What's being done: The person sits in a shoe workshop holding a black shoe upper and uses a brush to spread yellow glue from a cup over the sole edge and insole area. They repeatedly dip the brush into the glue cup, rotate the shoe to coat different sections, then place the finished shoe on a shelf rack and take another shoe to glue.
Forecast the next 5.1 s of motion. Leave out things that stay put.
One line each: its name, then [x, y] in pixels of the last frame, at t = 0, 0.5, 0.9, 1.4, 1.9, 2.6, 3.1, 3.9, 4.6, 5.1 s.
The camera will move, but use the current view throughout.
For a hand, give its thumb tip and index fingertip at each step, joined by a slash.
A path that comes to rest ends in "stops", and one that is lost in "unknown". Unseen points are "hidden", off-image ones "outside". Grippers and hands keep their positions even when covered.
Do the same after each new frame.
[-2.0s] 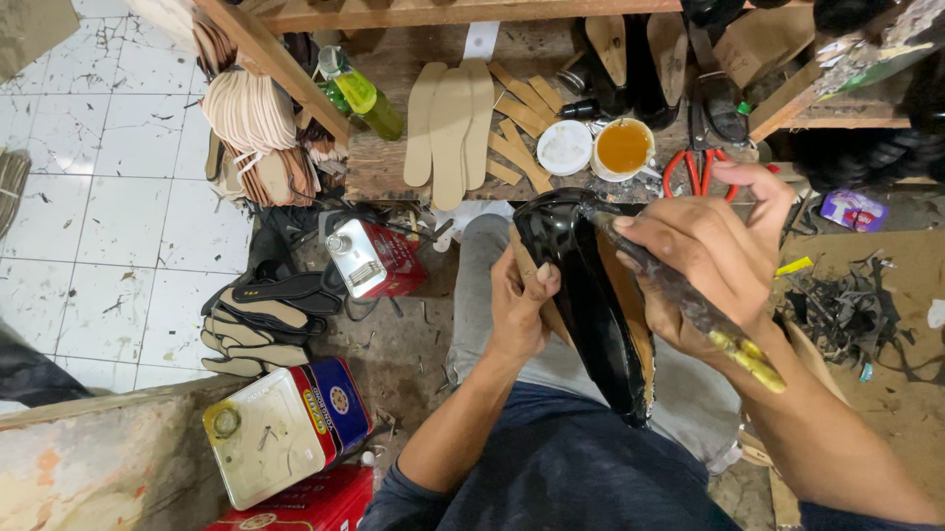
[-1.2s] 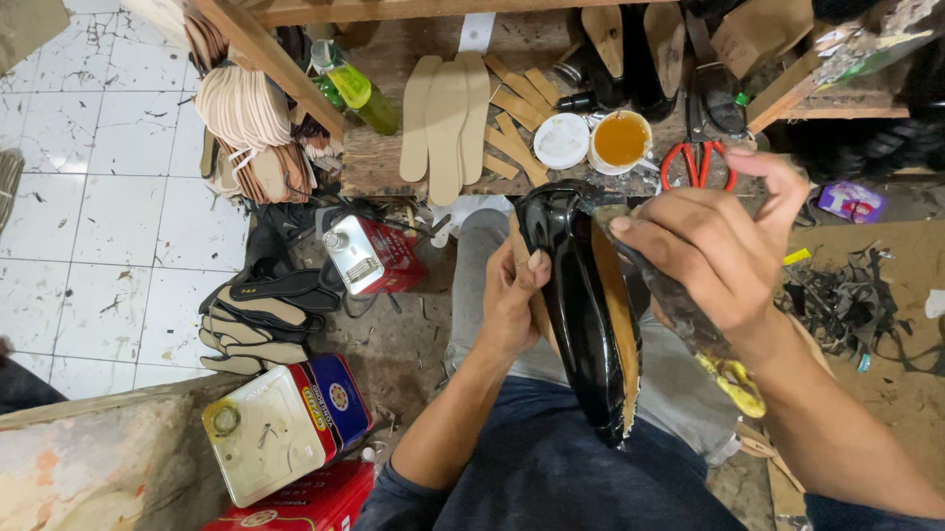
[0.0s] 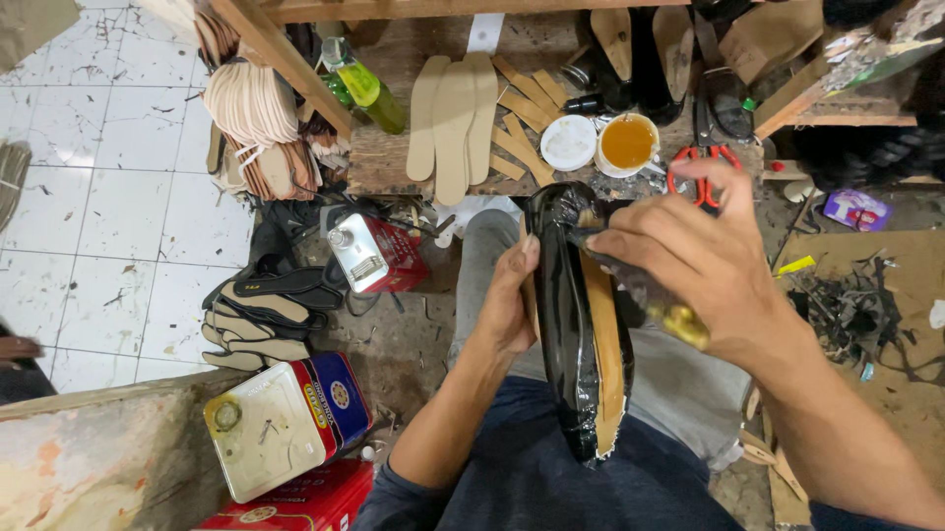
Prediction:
glue brush with yellow-tipped handle: [642, 288] [651, 134] [662, 128] [695, 242] [697, 259] [659, 281] [649, 301] [649, 317] [702, 182] [742, 209]
glossy black shoe with tan insole: [582, 317] [534, 303] [544, 306] [564, 291] [566, 295] [566, 295] [567, 297] [562, 292] [580, 290] [524, 174]
left hand: [533, 243]/[560, 238] [498, 263]/[549, 257] [510, 261]/[562, 263] [526, 252]/[537, 218] [531, 261]/[535, 222] [530, 261]/[537, 222] [525, 261]/[541, 223] [522, 253]/[537, 221] [516, 243]/[574, 215] [447, 156]/[499, 125]
right hand: [633, 271]/[614, 244] [637, 153]/[655, 145] [650, 153]/[668, 143] [627, 221]/[639, 197] [633, 227]/[646, 208] [621, 243]/[625, 221] [633, 253]/[626, 232] [612, 268]/[612, 247] [691, 191]/[665, 174] [705, 253]/[701, 175]

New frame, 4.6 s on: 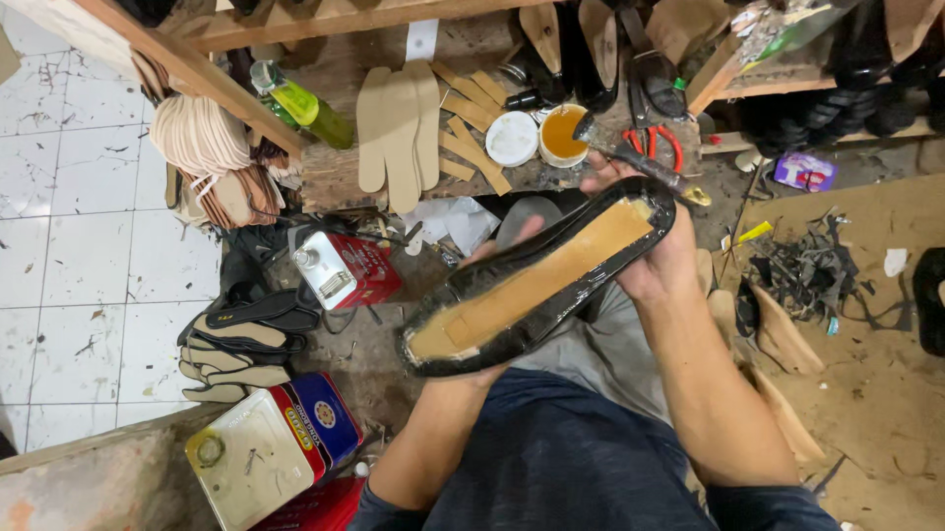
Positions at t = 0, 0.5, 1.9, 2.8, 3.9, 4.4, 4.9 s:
glue brush with yellow-tipped handle: [642, 162] [667, 185] [720, 101] [828, 32] [619, 118] [607, 128] [703, 183]
glossy black shoe with tan insole: [537, 280] [470, 174] [477, 207] [467, 271] [496, 314] [483, 306] [511, 273]
left hand: [467, 242]/[519, 208] [392, 165]/[439, 128] [413, 189]/[453, 168] [413, 253]/[443, 240] [447, 312]/[480, 253] [442, 296]/[491, 261] [461, 272]/[499, 221]
right hand: [632, 172]/[608, 159] [636, 231]/[628, 156] [659, 162]/[723, 77] outside/[891, 14] [601, 138]/[610, 130] [602, 144]/[617, 139] [618, 196]/[624, 170]

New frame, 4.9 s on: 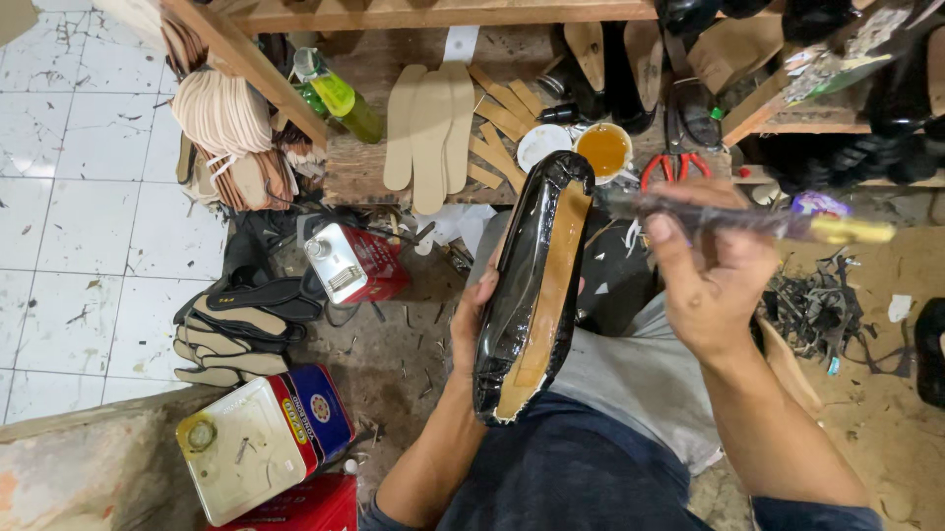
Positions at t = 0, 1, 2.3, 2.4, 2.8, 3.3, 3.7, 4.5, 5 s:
glue brush with yellow-tipped handle: [746, 220] [667, 277] [619, 352] [629, 357] [614, 378] [585, 417] [583, 411] [634, 275] [563, 468]
glossy black shoe with tan insole: [534, 288] [547, 291] [540, 277] [540, 277] [538, 273] [534, 267] [531, 266] [538, 267] [522, 265]
left hand: [487, 282]/[526, 234] [501, 284]/[526, 229] [492, 270]/[517, 215] [494, 272]/[520, 212] [490, 275]/[522, 217] [489, 268]/[513, 214] [486, 260]/[507, 213] [494, 264]/[508, 214] [478, 252]/[513, 248]
right hand: [656, 222]/[665, 197] [620, 238]/[622, 219] [587, 308]/[576, 285] [592, 309]/[581, 285] [585, 333]/[570, 305] [561, 350]/[549, 333] [556, 360]/[542, 346] [577, 322]/[575, 300] [525, 403]/[513, 388]

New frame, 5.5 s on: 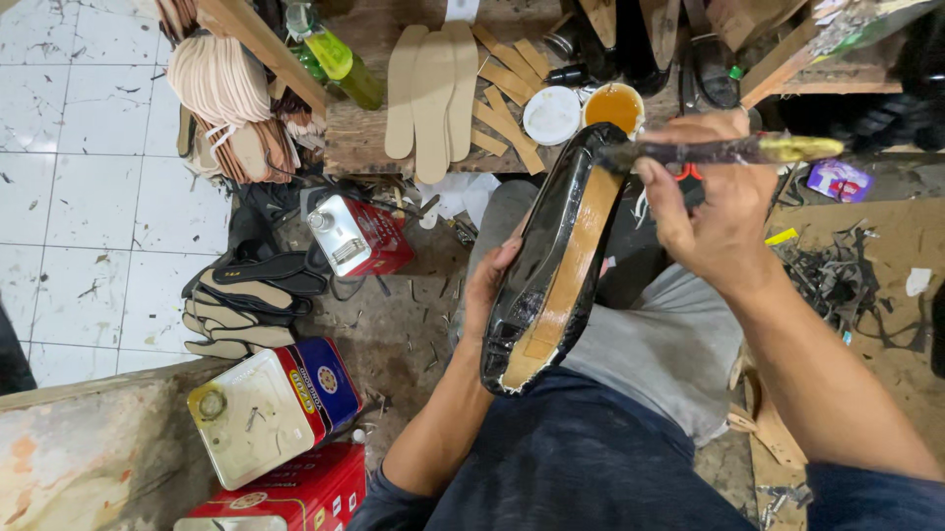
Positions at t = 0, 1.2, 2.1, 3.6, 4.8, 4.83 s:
glue brush with yellow-tipped handle: [721, 152] [817, 137] [712, 315] [712, 320] [761, 256] [762, 242]
glossy black shoe with tan insole: [555, 260] [720, 273] outside outside stops
glossy black shoe with tan insole: hidden outside outside outside [628, 184] [618, 187]
left hand: [509, 255]/[549, 217] [581, 332]/[582, 270] outside outside [533, 226]/[579, 140] [521, 218]/[561, 136]
right hand: [626, 180]/[635, 162] [766, 136]/[770, 114] [686, 300]/[696, 274] [683, 306]/[681, 287] [671, 257]/[780, 208] [690, 240]/[768, 197]

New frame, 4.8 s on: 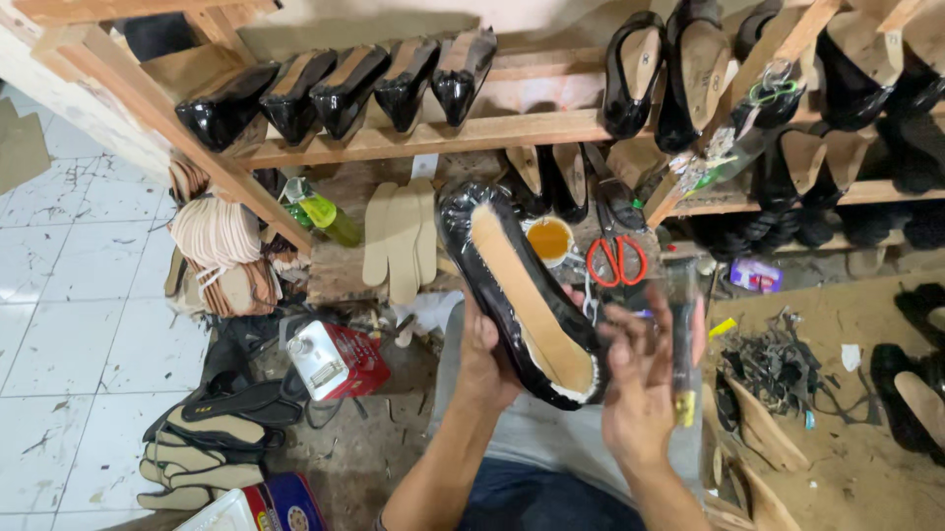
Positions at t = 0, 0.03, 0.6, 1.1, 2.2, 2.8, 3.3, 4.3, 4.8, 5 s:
glue brush with yellow-tipped handle: [684, 342] [684, 330] [598, 221] [564, 228] [645, 333] [647, 351] [624, 378] [605, 429] [589, 487] [589, 462]
glossy black shoe with tan insole: [520, 292] [512, 294] [471, 389] [466, 399] [519, 339] [526, 340] [518, 333] [512, 325] [506, 324] [504, 322]
left hand: [488, 331]/[519, 261] [478, 326]/[506, 258] [438, 396]/[461, 338] [441, 412]/[459, 352] [481, 357]/[498, 294] [484, 359]/[497, 290] [481, 354]/[493, 287] [479, 343]/[489, 284] [478, 338]/[487, 283] [478, 334]/[486, 281]
right hand: [612, 349]/[689, 302] [626, 334]/[680, 294] [581, 233]/[585, 222] [561, 250]/[571, 240] [576, 309]/[591, 286] [578, 315]/[586, 296] [559, 344]/[567, 321] [562, 407]/[548, 370] [555, 430]/[536, 396] [552, 422]/[533, 388]

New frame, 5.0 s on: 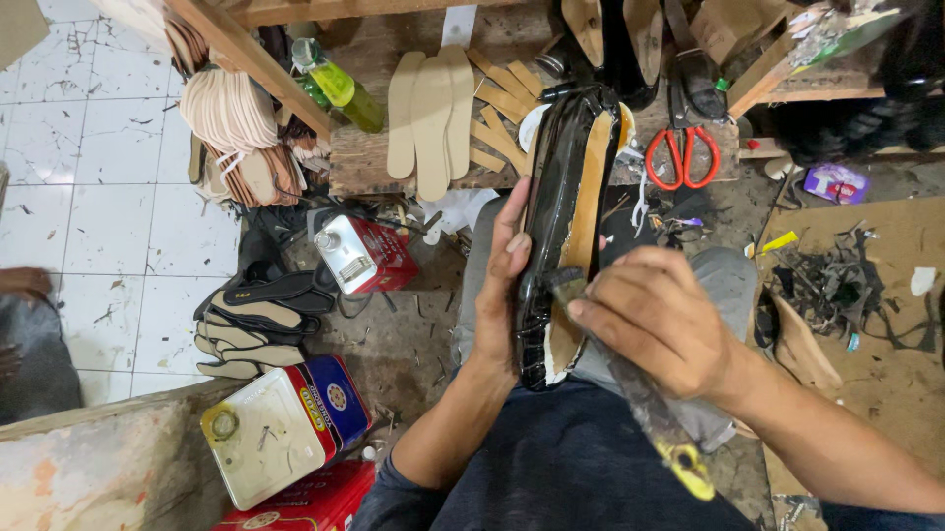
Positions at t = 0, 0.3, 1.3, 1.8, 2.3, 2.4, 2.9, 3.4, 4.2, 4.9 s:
glue brush with yellow-tipped handle: [632, 383] [638, 382] [643, 115] [697, 259] [713, 274] [716, 256] [662, 355] [660, 364] [656, 249] [667, 238]
glossy black shoe with tan insole: [565, 236] [562, 235] [532, 263] [562, 213] [570, 211] [575, 212] [571, 215] [573, 220] stops
left hand: [518, 240]/[529, 179] [516, 238]/[523, 187] [486, 270]/[508, 218] [521, 236]/[522, 176] [528, 252]/[531, 174] [532, 250]/[534, 172] [526, 237]/[535, 169] [526, 233]/[537, 174] [529, 233]/[537, 172] [533, 236]/[543, 179]
right hand: [595, 339]/[578, 304] [606, 352]/[577, 315] [631, 145]/[651, 135] [608, 253]/[617, 229] [617, 263]/[626, 235] [621, 248]/[629, 221] [604, 331]/[603, 280] [609, 321]/[589, 290] [601, 312]/[591, 283] [601, 296]/[597, 267]

